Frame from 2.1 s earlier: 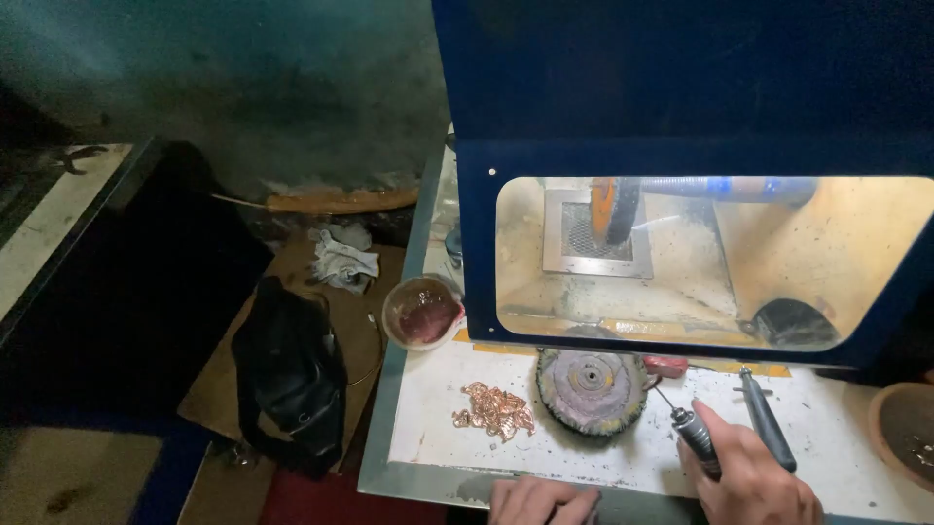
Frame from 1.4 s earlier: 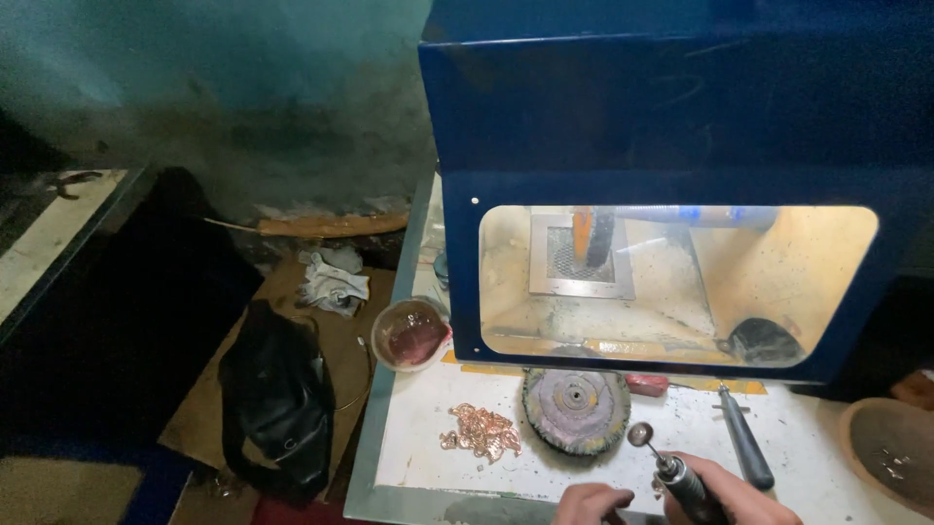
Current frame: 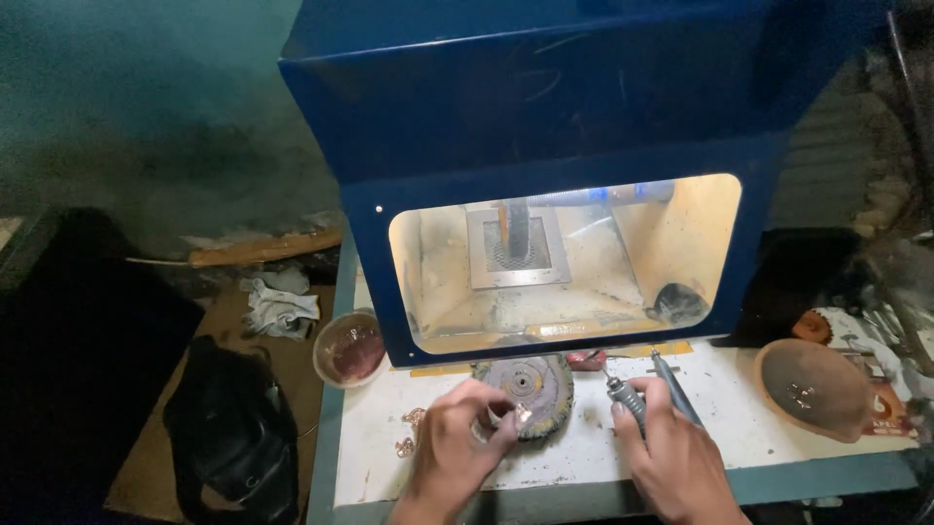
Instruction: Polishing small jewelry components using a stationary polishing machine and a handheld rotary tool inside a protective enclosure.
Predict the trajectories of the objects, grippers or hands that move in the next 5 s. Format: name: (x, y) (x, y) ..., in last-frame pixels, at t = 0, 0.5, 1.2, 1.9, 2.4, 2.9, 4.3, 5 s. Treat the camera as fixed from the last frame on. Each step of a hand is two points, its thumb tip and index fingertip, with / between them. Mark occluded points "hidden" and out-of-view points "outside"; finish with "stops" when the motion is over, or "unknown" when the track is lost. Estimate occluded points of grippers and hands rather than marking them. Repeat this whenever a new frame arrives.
handheld rotary tool: (630, 403) (618, 391) (569, 437) stops
right hand: (617, 402)/(628, 396) (609, 400)/(623, 386) (560, 452)/(562, 394) (562, 455)/(559, 397) (566, 458)/(558, 398) (566, 453)/(562, 395) (556, 454)/(551, 399) (569, 458)/(558, 400)

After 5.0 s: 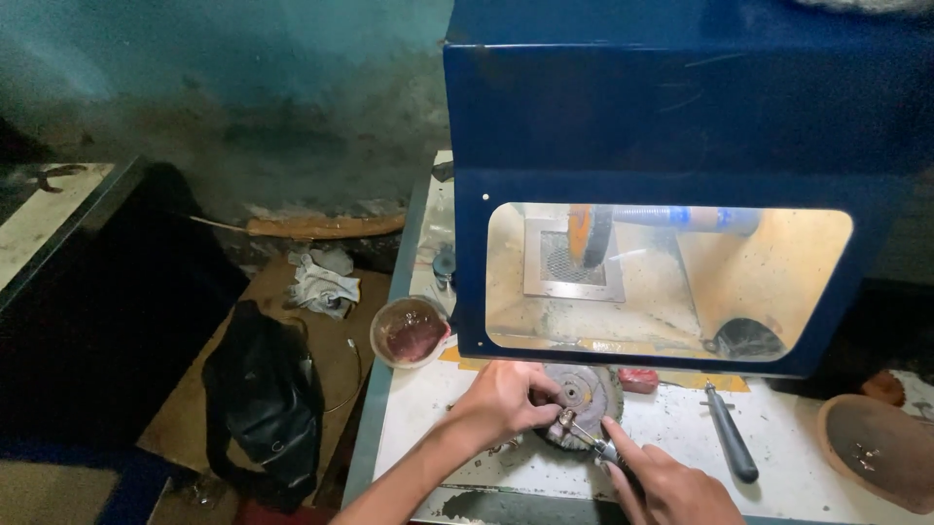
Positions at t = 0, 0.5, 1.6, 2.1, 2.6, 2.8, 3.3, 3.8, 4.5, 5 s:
handheld rotary tool: (611, 455) (609, 445) (609, 453) (606, 454) (640, 455) (669, 450) (679, 445) (639, 453) (614, 454) (610, 450)
left hand: (558, 409)/(566, 400) (559, 408)/(567, 402) (560, 407)/(567, 399) (560, 409)/(568, 401) (561, 412)/(569, 405) (571, 411)/(578, 395) (567, 427)/(580, 410) (567, 421)/(572, 403) stops
right hand: (610, 473)/(603, 414) (603, 460)/(604, 407) (603, 466)/(605, 412) (604, 473)/(601, 414) (634, 464)/(634, 410) (660, 459)/(659, 407) (669, 445)/(673, 398) (628, 461)/(627, 408) (607, 467)/(604, 412) (603, 465)/(603, 410)

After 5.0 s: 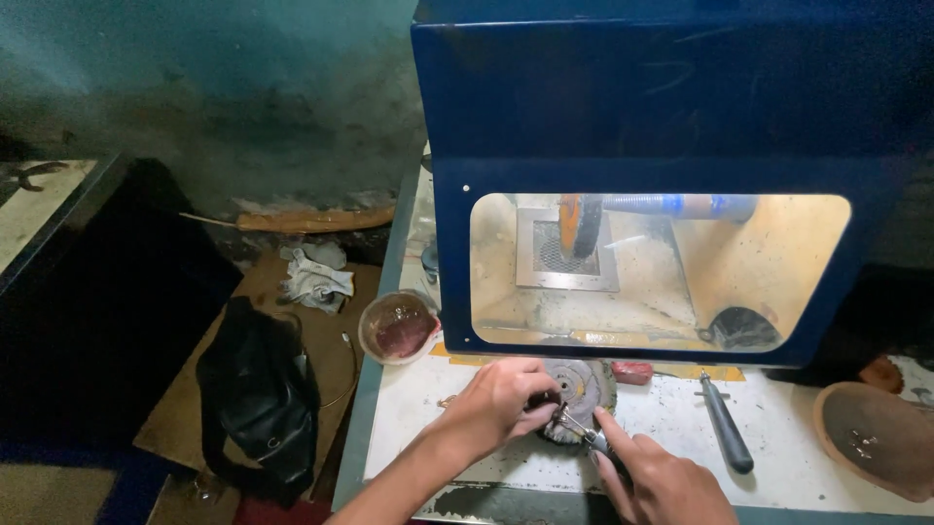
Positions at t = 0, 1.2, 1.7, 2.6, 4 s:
handheld rotary tool: (603, 445) (603, 450) (655, 453) (649, 461) (665, 468)
left hand: (558, 412)/(555, 404) (553, 413)/(555, 401) (538, 420)/(544, 404) (470, 422)/(475, 395) (454, 429)/(418, 377)
right hand: (596, 460)/(595, 404) (597, 464)/(599, 407) (643, 463)/(645, 407) (637, 462)/(637, 418) (652, 466)/(653, 422)

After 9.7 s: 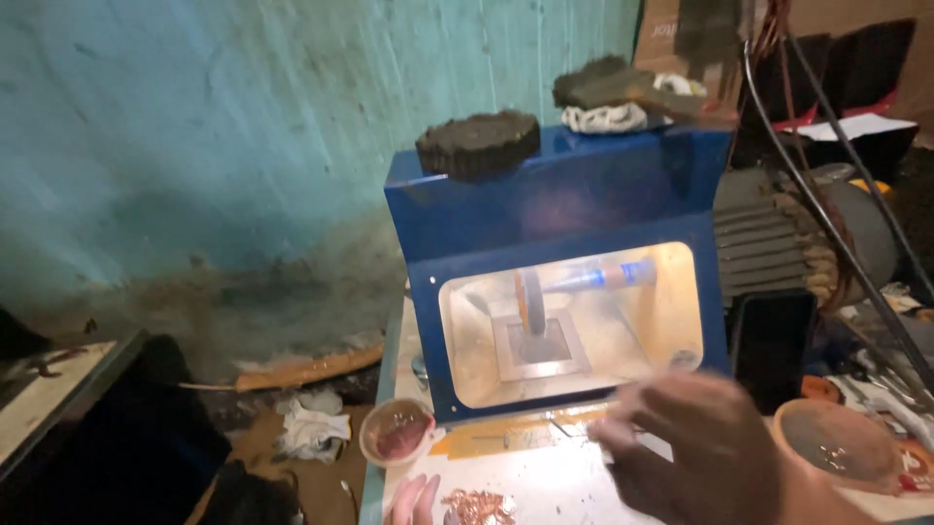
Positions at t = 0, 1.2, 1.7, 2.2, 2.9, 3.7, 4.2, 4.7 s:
left hand: (452, 508)/(438, 478) (572, 502)/(552, 439) (542, 386)/(545, 356) (526, 391)/(537, 392) (513, 383)/(519, 384) (468, 467)/(483, 475) (420, 439)/(425, 436) (430, 487)/(392, 400)

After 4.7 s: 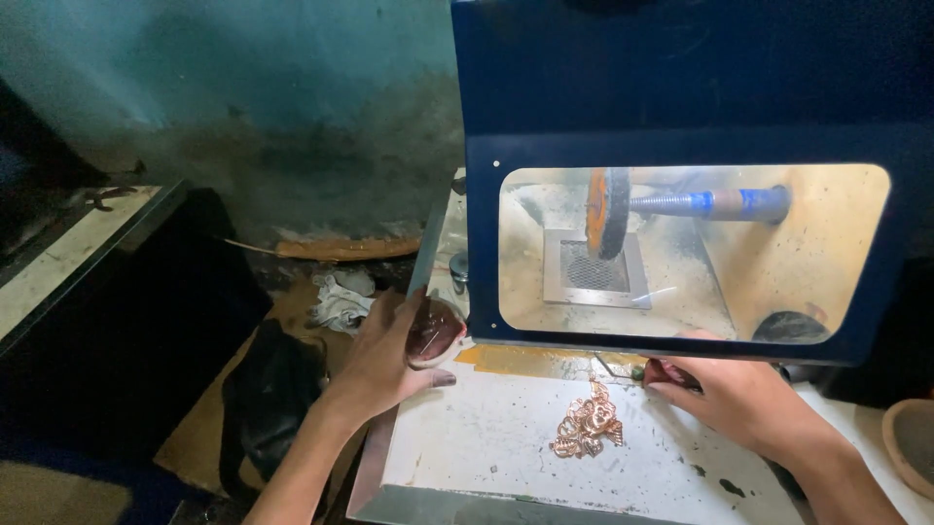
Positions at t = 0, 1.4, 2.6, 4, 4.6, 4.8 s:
small plastic bowl with red residue: (433, 330) (454, 256) (442, 253) stops
left hand: (454, 387)/(426, 292) (485, 281)/(456, 219) (423, 408)/(429, 396) (546, 285)/(565, 276) stops

